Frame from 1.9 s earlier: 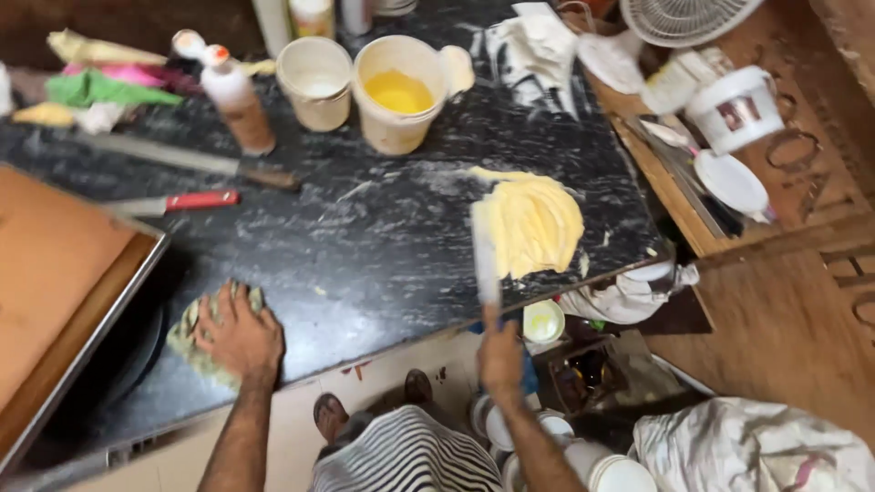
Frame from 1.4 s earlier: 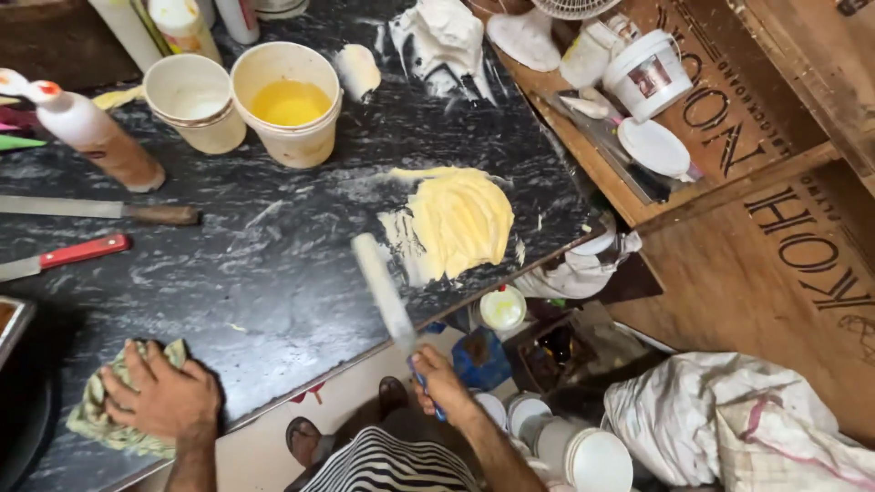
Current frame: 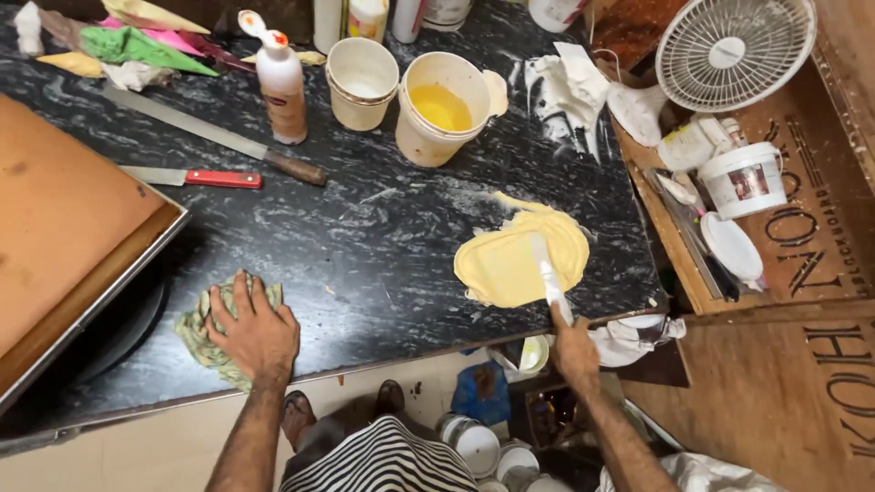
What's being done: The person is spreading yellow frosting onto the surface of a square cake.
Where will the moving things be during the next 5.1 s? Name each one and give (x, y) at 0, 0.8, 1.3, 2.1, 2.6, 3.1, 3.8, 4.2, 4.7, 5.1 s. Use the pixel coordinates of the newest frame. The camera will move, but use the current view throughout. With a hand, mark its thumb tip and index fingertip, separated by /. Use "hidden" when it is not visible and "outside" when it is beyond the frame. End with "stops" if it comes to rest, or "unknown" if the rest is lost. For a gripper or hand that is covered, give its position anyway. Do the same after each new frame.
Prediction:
blue-handled icing spatula: (554, 290) (515, 296) (551, 298) (505, 312) (528, 320) (523, 313) (508, 293) (495, 299) (437, 299) (461, 277)
right hand: (551, 336)/(554, 302) (520, 340)/(518, 311) (556, 325)/(554, 305) (531, 350)/(513, 318) (545, 356)/(533, 322) (534, 358)/(533, 341) (505, 316)/(507, 315) (497, 330)/(499, 308) (446, 332)/(439, 317) (467, 301)/(465, 306)

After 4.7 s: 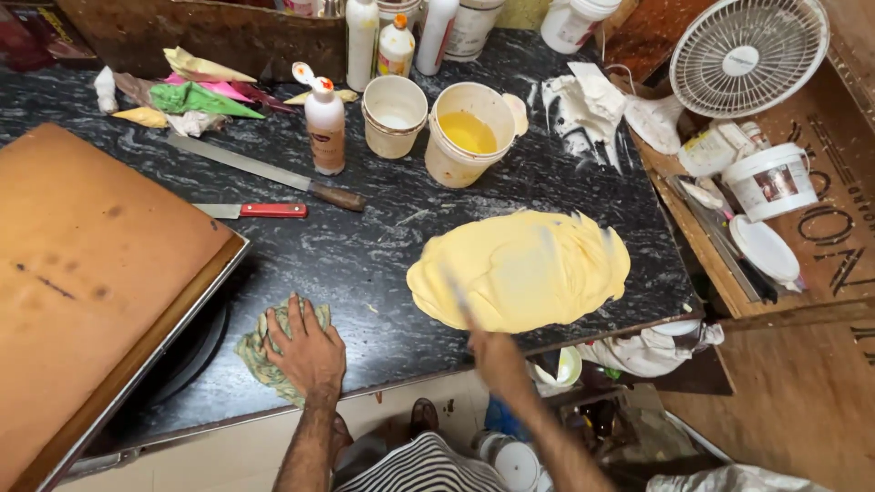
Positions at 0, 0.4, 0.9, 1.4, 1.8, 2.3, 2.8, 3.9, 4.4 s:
blue-handled icing spatula: (465, 307) (486, 284) (511, 291) (543, 301) (623, 286) (479, 332) (499, 283) (437, 364) (595, 310)
green striped cloth: (273, 348) (272, 349) (279, 349) (279, 344) (275, 344) (285, 349) (285, 358) (293, 366) (283, 350)
left hand: (327, 327)/(305, 302) (326, 326)/(303, 301) (331, 326)/(306, 302) (326, 322)/(307, 301) (320, 320)/(305, 307) (332, 320)/(310, 301) (329, 346)/(321, 317) (334, 350)/(320, 321) (332, 339)/(319, 312)
right hand: (476, 339)/(468, 324) (494, 307)/(493, 312) (507, 324)/(508, 317) (556, 311)/(545, 300) (633, 312)/(640, 286) (479, 368)/(492, 347) (514, 319)/(518, 292) (450, 371)/(446, 342) (597, 347)/(595, 317)

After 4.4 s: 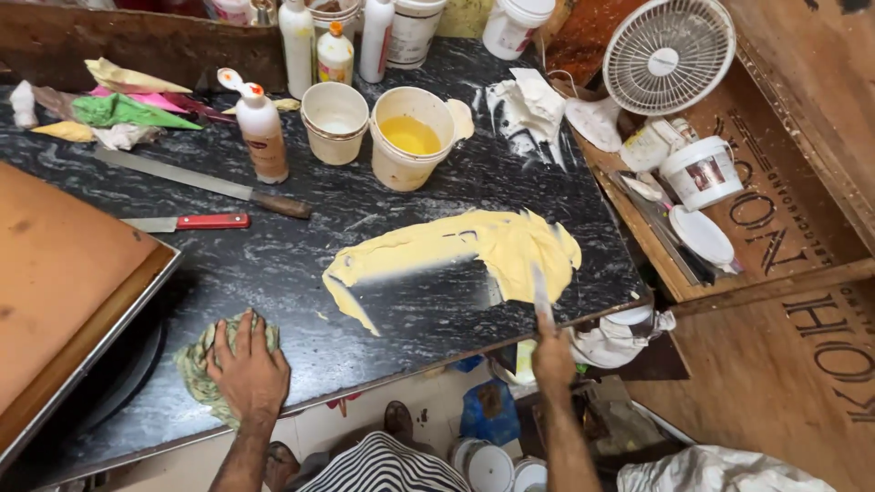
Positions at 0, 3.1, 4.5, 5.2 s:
blue-handled icing spatula: (543, 303) (470, 311) (496, 308) (373, 387)
square sponge cake on a board: (57, 287) (36, 344) outside (64, 322)
green striped cloth: (219, 362) hidden hidden outside
left hand: (273, 348)/(259, 321) outside outside outside/(27, 391)
right hand: (546, 340)/(543, 310) (464, 359)/(459, 335) (507, 351)/(508, 324) (385, 408)/(384, 380)

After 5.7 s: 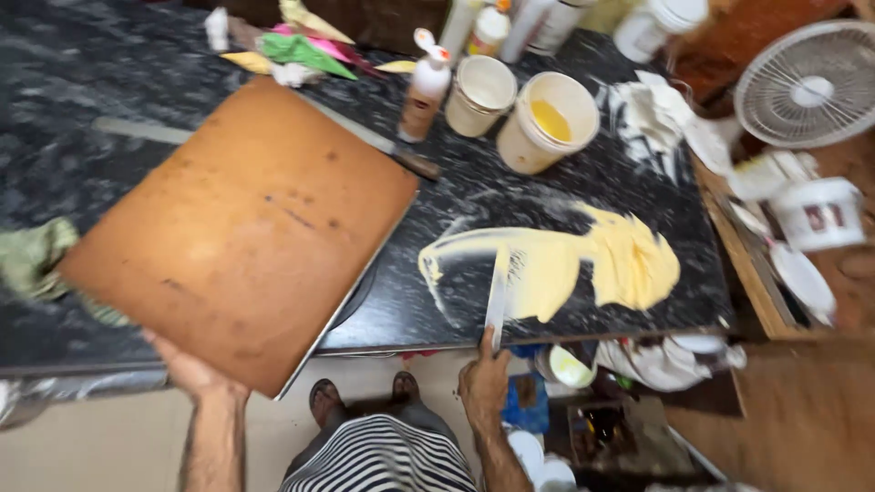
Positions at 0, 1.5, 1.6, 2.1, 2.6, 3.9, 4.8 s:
blue-handled icing spatula: (496, 307) (476, 275) (440, 243) (373, 297) (586, 309) (373, 266) (340, 331)
square sponge cake on a board: (246, 232) (271, 227) (265, 226) (267, 225) (255, 220) (252, 232) (263, 230)
left hand: (143, 333)/(178, 284) (159, 320)/(196, 290) (152, 318)/(192, 286) (152, 314)/(194, 290) (148, 284)/(184, 244) (153, 336)/(200, 305) (173, 339)/(212, 309)
right hand: (482, 362)/(495, 327) (492, 323)/(487, 287) (471, 301)/(464, 264) (418, 341)/(394, 311) (589, 349)/(594, 325) (416, 319)/(398, 287) (397, 372)/(374, 341)

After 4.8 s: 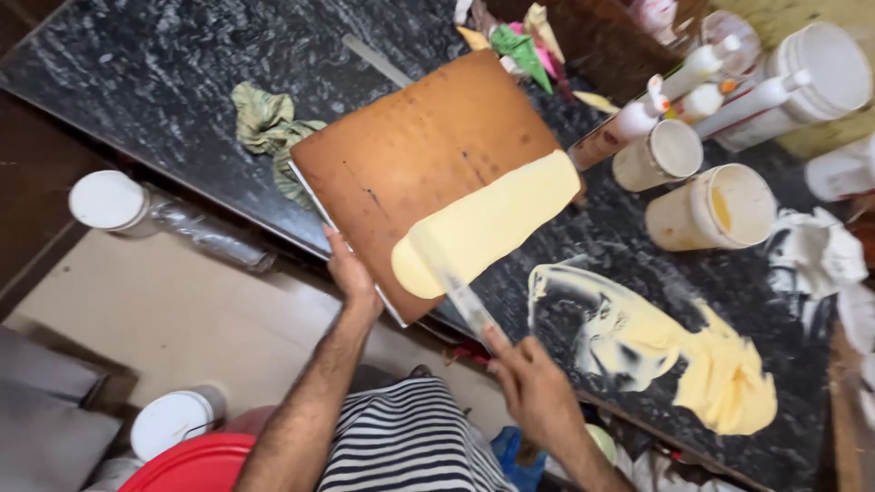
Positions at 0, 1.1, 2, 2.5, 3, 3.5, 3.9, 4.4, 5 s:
blue-handled icing spatula: (465, 301) (588, 346) (545, 286) (664, 338) (552, 367) (623, 352) (569, 397) (590, 367) (576, 395)
square sponge cake on a board: (435, 184) (429, 176) (442, 180) (437, 177) (436, 171) (433, 175) (440, 180) (436, 166) (432, 176)
left hand: (328, 232)/(359, 225) (355, 230)/(381, 220) (361, 236)/(390, 229) (358, 228)/(381, 221) (363, 223)/(389, 211) (375, 228)/(397, 219) (365, 232)/(388, 221) (365, 229)/(384, 217) (357, 237)/(381, 227)
right hand: (495, 364)/(490, 326) (589, 403)/(590, 377) (558, 348)/(562, 315) (639, 387)/(665, 357) (544, 407)/(572, 394) (617, 381)/(634, 369) (577, 427)/(568, 419) (571, 409)/(593, 387) (564, 433)/(576, 405)

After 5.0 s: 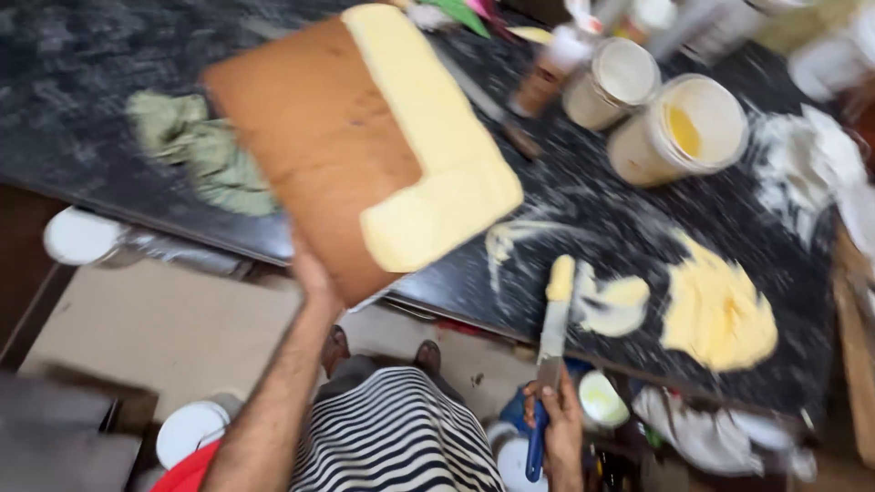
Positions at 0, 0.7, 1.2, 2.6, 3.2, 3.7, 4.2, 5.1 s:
blue-handled icing spatula: (552, 348) (428, 296) (560, 254) (725, 365) (634, 337) (630, 312) (597, 372) (554, 361)
square sponge cake on a board: (362, 150) (378, 153) (374, 150) hidden (362, 134) (363, 145) (365, 159) (377, 164)
left hand: (293, 227)/(322, 212) (312, 235)/(351, 226) (306, 269)/(365, 263) unknown
right hand: (543, 388)/(555, 359) (461, 360)/(449, 320) (563, 328)/(570, 290) (704, 408)/(718, 381) (615, 389)/(636, 343) (601, 355)/(614, 331) (597, 401)/(593, 389) (565, 379)/(569, 356)

